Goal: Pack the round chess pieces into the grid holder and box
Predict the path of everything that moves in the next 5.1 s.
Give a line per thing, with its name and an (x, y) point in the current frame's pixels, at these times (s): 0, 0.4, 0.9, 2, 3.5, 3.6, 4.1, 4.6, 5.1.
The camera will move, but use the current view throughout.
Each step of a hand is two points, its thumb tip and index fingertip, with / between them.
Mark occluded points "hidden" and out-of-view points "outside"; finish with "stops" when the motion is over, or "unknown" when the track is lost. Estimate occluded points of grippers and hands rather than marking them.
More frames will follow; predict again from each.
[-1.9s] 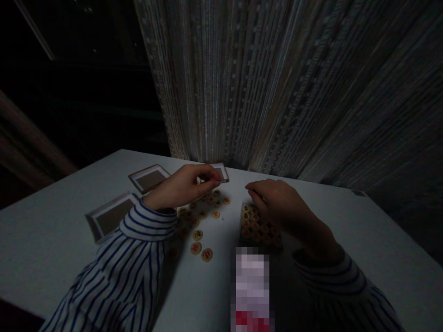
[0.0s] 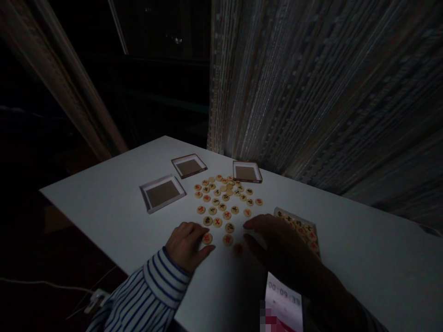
round wooden chess piece with red character: (207, 239) (207, 238) (206, 235) (252, 209) (277, 213) (277, 214) (281, 215) (290, 214) (286, 217)
left hand: (211, 246)/(208, 231) (211, 243)/(211, 234) (207, 241)/(207, 226) (255, 220)/(252, 202) (281, 218)/(271, 211) (282, 218)/(272, 212) (279, 217)/(269, 209) (267, 218)/(268, 212) (265, 217)/(266, 212)
right hand: (250, 238)/(244, 233) (252, 235)/(245, 232) (256, 234)/(249, 229) (273, 221)/(266, 215) (275, 220)/(270, 213) (274, 220)/(270, 214) (279, 216)/(274, 212) (291, 217)/(286, 213) (286, 219)/(282, 214)

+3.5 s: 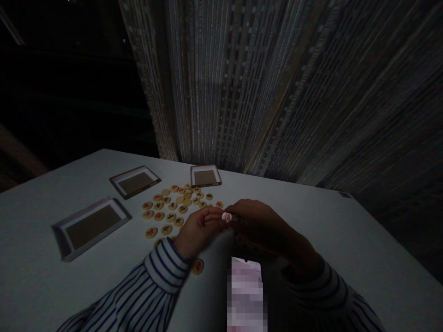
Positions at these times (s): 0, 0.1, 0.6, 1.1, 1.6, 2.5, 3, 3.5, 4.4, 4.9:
round wooden chess piece with red character: (227, 217) (227, 217) (233, 216) (242, 213) (241, 216) (240, 218) (240, 219) (240, 219) (240, 219) hidden
left hand: (231, 220)/(225, 215) (232, 221)/(226, 215) (229, 220)/(224, 212) (223, 223)/(224, 216) (221, 222)/(224, 216) (221, 220)/(223, 215) (221, 220)/(222, 214) (220, 220)/(222, 213) (206, 202)/(202, 202) (188, 221)/(189, 222)
right hand: (229, 223)/(224, 216) (227, 224)/(224, 217) (232, 218)/(229, 214) (244, 215)/(242, 212) (243, 217)/(240, 213) (242, 218)/(240, 218) (242, 219)/(243, 222) (247, 208)/(243, 207) (246, 201)/(243, 201) (222, 226)/(223, 230)

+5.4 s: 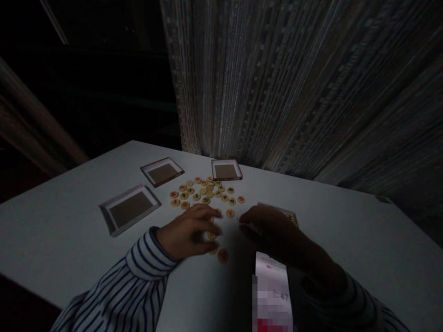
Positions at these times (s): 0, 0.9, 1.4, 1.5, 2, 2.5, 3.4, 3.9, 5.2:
round wooden chess piece with red character: (213, 249) (213, 248) (215, 237) (215, 233) (217, 218) (237, 200) (251, 213) (252, 213) (256, 214)
left hand: (214, 246)/(221, 239) (207, 255)/(218, 245) (215, 243)/(222, 232) (216, 238)/(222, 229) (220, 225)/(221, 215) (245, 204)/(238, 194) (260, 215)/(248, 211) (260, 214)/(252, 210) (257, 215)/(253, 208)
right hand: (243, 227)/(241, 227) (244, 230)/(240, 226) (245, 230)/(241, 225) (246, 229)/(242, 225) (252, 223)/(248, 219) (264, 213)/(258, 207) (266, 266)/(257, 229) (266, 235)/(262, 218) (261, 218)/(259, 217)

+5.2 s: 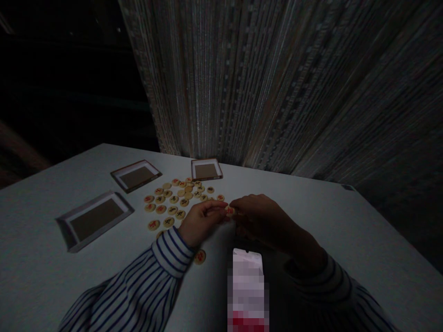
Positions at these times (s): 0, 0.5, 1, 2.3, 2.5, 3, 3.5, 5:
round wooden chess piece with red character: (230, 211) (230, 210) (243, 199) (241, 206) stops
left hand: (230, 212)/(228, 206) (230, 209)/(228, 205) (228, 210)/(226, 206) (225, 210)/(226, 207) (224, 210)/(226, 206) (224, 210)/(226, 207) (223, 210)/(226, 207) (179, 210)/(184, 212)
right hand: (235, 216)/(233, 214) (231, 214)/(229, 209) (244, 203)/(242, 198) (246, 205)/(245, 206) (247, 206)/(245, 206) (246, 206)/(244, 207) (247, 206)/(244, 207) (258, 238)/(248, 231)

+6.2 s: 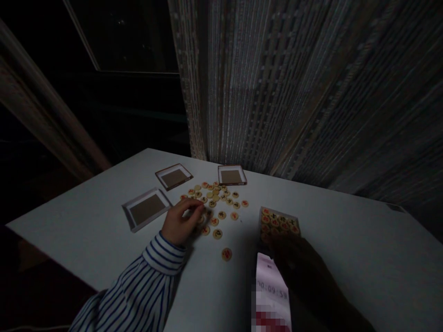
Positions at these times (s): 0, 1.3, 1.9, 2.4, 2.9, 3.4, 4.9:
round wooden chess piece with red character: (206, 230) (206, 230) (207, 226) (203, 220) (212, 230) hidden (270, 172)
left hand: (201, 207)/(203, 206) (207, 234)/(210, 226) (207, 229)/(213, 222) (206, 223)/(207, 214) (216, 235)/(218, 228) (240, 246)/(245, 244) (271, 173)/(268, 166)
right hand: (278, 250)/(266, 244) (245, 223)/(241, 222) (248, 222)/(243, 221) (249, 224)/(244, 221) (262, 228)/(255, 221) (265, 227)/(259, 220) (300, 202)/(290, 192)

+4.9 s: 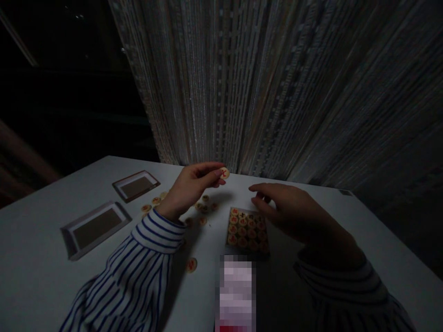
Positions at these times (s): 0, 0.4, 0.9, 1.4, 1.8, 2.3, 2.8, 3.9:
round wooden chess piece with red character: (225, 172) (233, 184) (238, 186) (237, 189) (238, 192) (245, 205) (246, 209) (245, 212)
left hand: (225, 172)/(225, 166) (230, 184)/(233, 178) (236, 185)/(238, 184) (235, 187)/(238, 187) (235, 189)/(239, 191) (222, 194)/(224, 192) (219, 193)/(219, 187) (218, 197)/(218, 193)
right hand: (256, 200)/(248, 190) (249, 188)/(244, 184) (241, 194)/(236, 181) (238, 196)/(236, 187) (240, 199)/(236, 190) (245, 207)/(244, 203) (248, 211)/(245, 208) (249, 211)/(250, 214)

